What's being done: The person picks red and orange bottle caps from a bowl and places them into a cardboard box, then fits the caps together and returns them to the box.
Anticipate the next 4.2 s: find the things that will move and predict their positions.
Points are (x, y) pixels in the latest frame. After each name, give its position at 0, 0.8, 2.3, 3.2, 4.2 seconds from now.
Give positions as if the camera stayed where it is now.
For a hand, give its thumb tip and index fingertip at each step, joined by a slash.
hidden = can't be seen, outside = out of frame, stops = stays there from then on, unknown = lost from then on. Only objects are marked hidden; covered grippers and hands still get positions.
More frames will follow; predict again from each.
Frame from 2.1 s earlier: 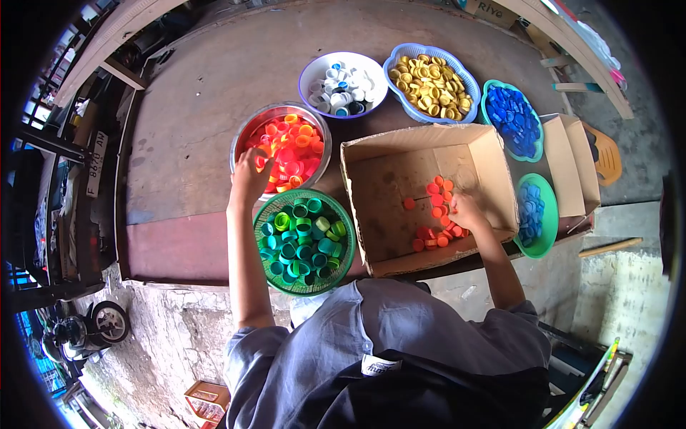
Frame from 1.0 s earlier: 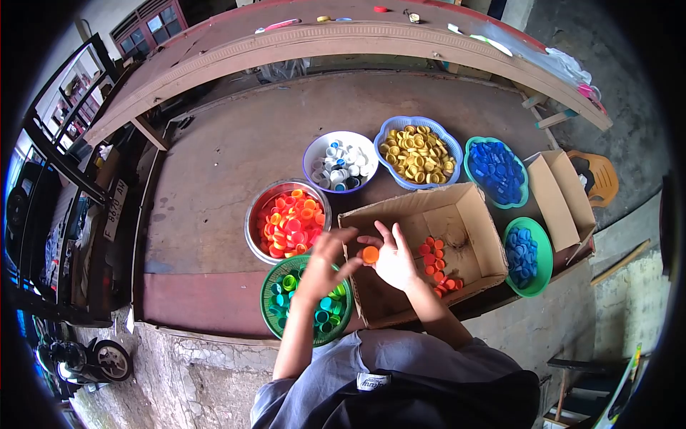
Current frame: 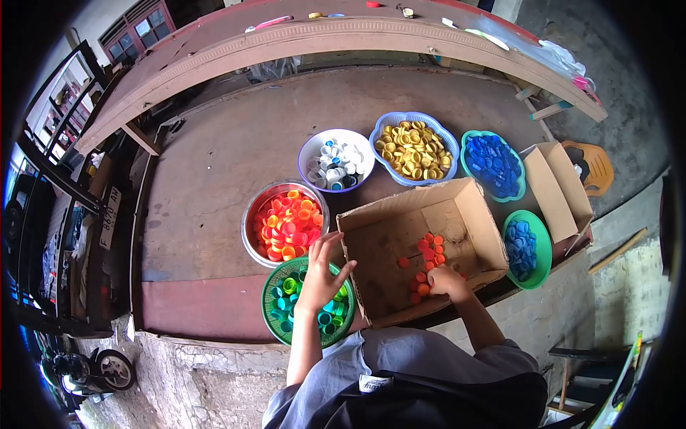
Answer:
handful of red and orange caps: hidden (383, 254) (417, 277) (401, 239) (412, 230)
left hand: (354, 264)/(341, 235) (362, 255)/(370, 260) (416, 287)/(410, 268) (402, 247)/(395, 225) (414, 236)/(411, 218)
right hand: (433, 292)/(432, 285) (386, 253)/(383, 245) (421, 271)/(411, 267) (409, 240)/(398, 233) (416, 225)/(401, 226)

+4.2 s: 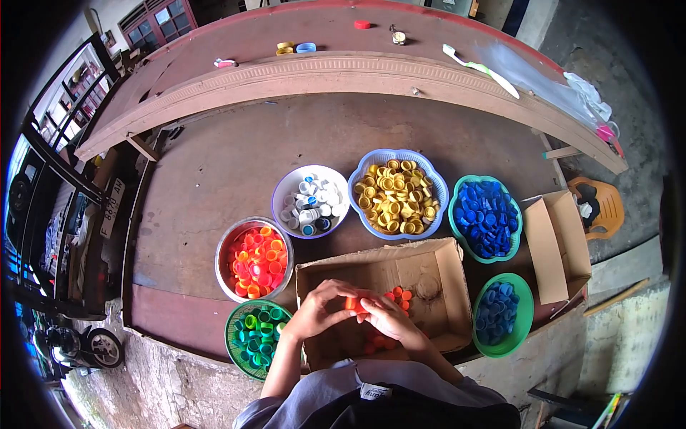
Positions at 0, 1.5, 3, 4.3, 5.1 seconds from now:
handful of red and orange caps: (357, 306) (362, 305) (384, 324) hidden hidden
left hand: (355, 315)/(356, 296) (284, 279)/(268, 253) (379, 336)/(382, 317) (278, 249)/(260, 226) (306, 296)/(282, 270)
right hand: (365, 299)/(349, 297) (368, 290)/(354, 284) (386, 329)/(385, 326) (385, 350)/(397, 333) (385, 328)/(387, 324)

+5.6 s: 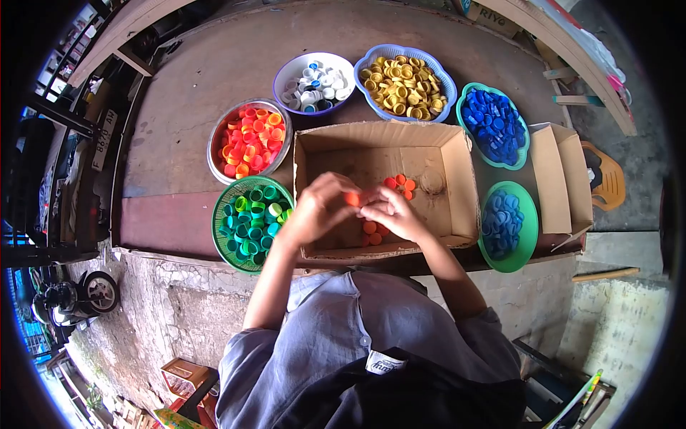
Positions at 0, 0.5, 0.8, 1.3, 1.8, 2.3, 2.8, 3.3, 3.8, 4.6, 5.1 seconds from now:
orange bottle cap: hidden hidden hidden hidden (376, 190) (288, 156) hidden hidden hidden hidden hidden
red-orange bottle cap: hidden hidden hidden hidden hidden (385, 185) (384, 182) (262, 154) hidden hidden hidden
red bottle cap: hidden hidden hidden hidden hidden hidden hidden hidden hidden (363, 190) (358, 174)
left hand: (356, 210)/(356, 193) (281, 157)/(260, 125) (354, 206)/(354, 183) (353, 205)/(354, 188) (363, 209)/(360, 187) (295, 167)/(289, 148) (365, 201)/(364, 172) (276, 152)/(270, 138) (367, 185)/(366, 161) (330, 157)/(317, 126) (363, 183)/(364, 162)
right hand: (364, 210)/(362, 200) (375, 238)/(374, 232) (381, 218)/(381, 213) (378, 226)/(377, 218) (376, 189)/(371, 187) (389, 212)/(391, 198) (383, 195)/(382, 191) (383, 182)/(387, 173) (367, 174)/(359, 167) (370, 209)/(368, 200) (365, 178)/(361, 177)

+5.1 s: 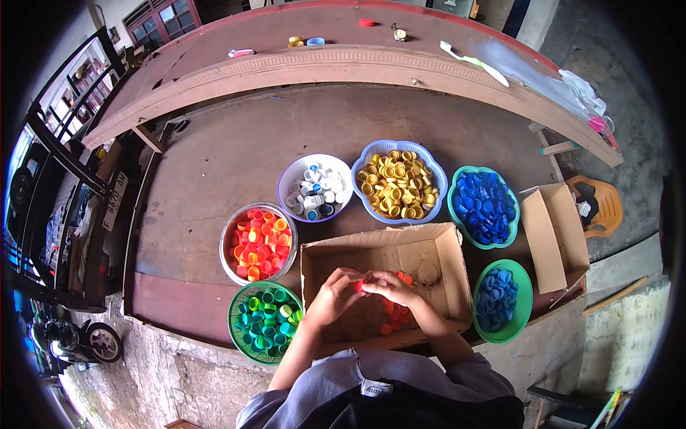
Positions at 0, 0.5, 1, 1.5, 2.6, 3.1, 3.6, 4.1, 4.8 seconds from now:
red bottle cap: hidden hidden hidden hidden hidden hidden (395, 292) (403, 272) hidden
left hand: (363, 295)/(363, 277) (289, 260)/(270, 235) (363, 293)/(364, 276) (281, 257)/(262, 232) (275, 255)/(258, 230) (372, 296)/(371, 278) (274, 257)/(259, 237) (372, 299)/(371, 274) (270, 256)/(256, 237)
right hand: (365, 288)/(361, 286) (383, 288)/(382, 283) (368, 281)/(368, 271) (381, 294)/(378, 286) (389, 292)/(390, 283) (373, 281)/(365, 265) (399, 290)/(395, 282) (396, 281)/(396, 273) (385, 300)/(383, 290)

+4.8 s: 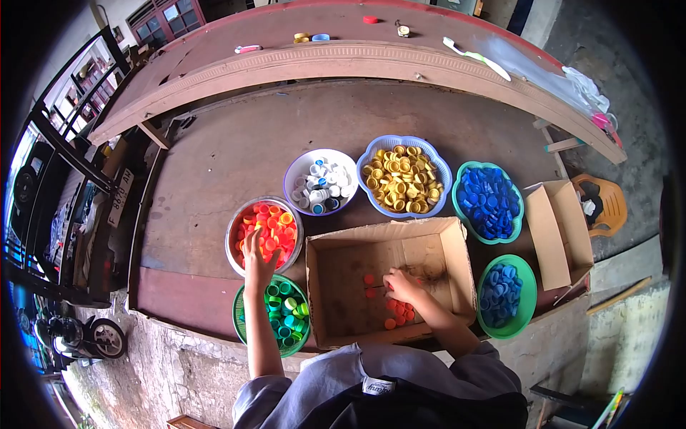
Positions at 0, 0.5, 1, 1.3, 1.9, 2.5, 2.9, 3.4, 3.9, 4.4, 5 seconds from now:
orange bottle cap: hidden hidden (367, 282) (370, 279) (351, 279) hidden hidden hidden hidden hidden hidden
red bottle cap: hidden hidden hidden hidden (369, 280) (365, 285) (273, 245) hidden hidden hidden hidden
orange bottle cap: hidden hidden hidden hidden hidden hidden hidden hidden (396, 279) (383, 275) (338, 267)
left hand: (276, 249)/(262, 229) (374, 292)/(372, 273) (367, 293)/(365, 277) (372, 290)/(366, 274) (353, 285)/(348, 273) (371, 298)/(371, 275) (284, 251)/(276, 232) (339, 272)/(328, 246) (385, 296)/(382, 280) (283, 254)/(260, 228) (335, 271)/(339, 268)
right hand: (390, 294)/(387, 284) (366, 277)/(368, 269) (372, 283)/(367, 271) (376, 278)/(369, 271) (373, 285)/(370, 273) (371, 280)/(369, 272) (392, 313)/(394, 291) (394, 310)/(392, 307) (386, 279)/(385, 275) (400, 264)/(381, 258) (387, 279)/(381, 272)

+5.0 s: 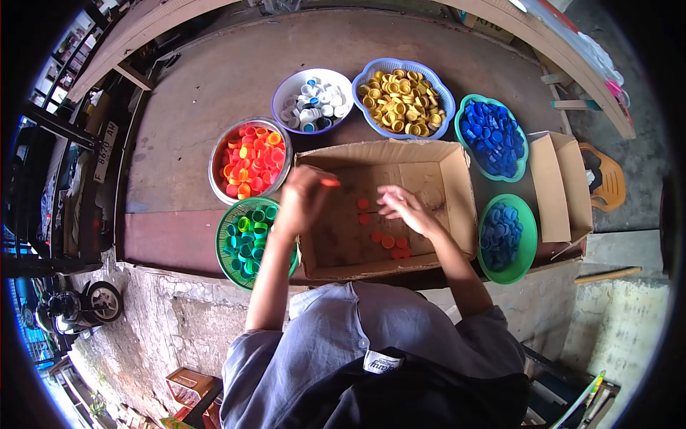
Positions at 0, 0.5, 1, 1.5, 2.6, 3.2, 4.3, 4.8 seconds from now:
red-orange bottle cap: hidden hidden (386, 235) (359, 224) (302, 171) hidden hidden hidden
orange bottle cap: hidden hidden hidden hidden hidden (381, 226) (354, 198) (246, 152)
left hand: (327, 187)/(331, 182) (264, 175)/(247, 154) (361, 226)/(362, 204) (361, 233)/(362, 214) (306, 180)/(302, 165) (347, 215)/(337, 187) (344, 196)/(354, 190) (257, 151)/(240, 137)
right hand: (385, 199)/(377, 193) (398, 255)/(393, 239) (387, 231)/(383, 230) (370, 216)/(370, 210) (372, 241)/(377, 217) (379, 235)/(380, 223) (355, 211)/(355, 185) (406, 218)/(408, 206)

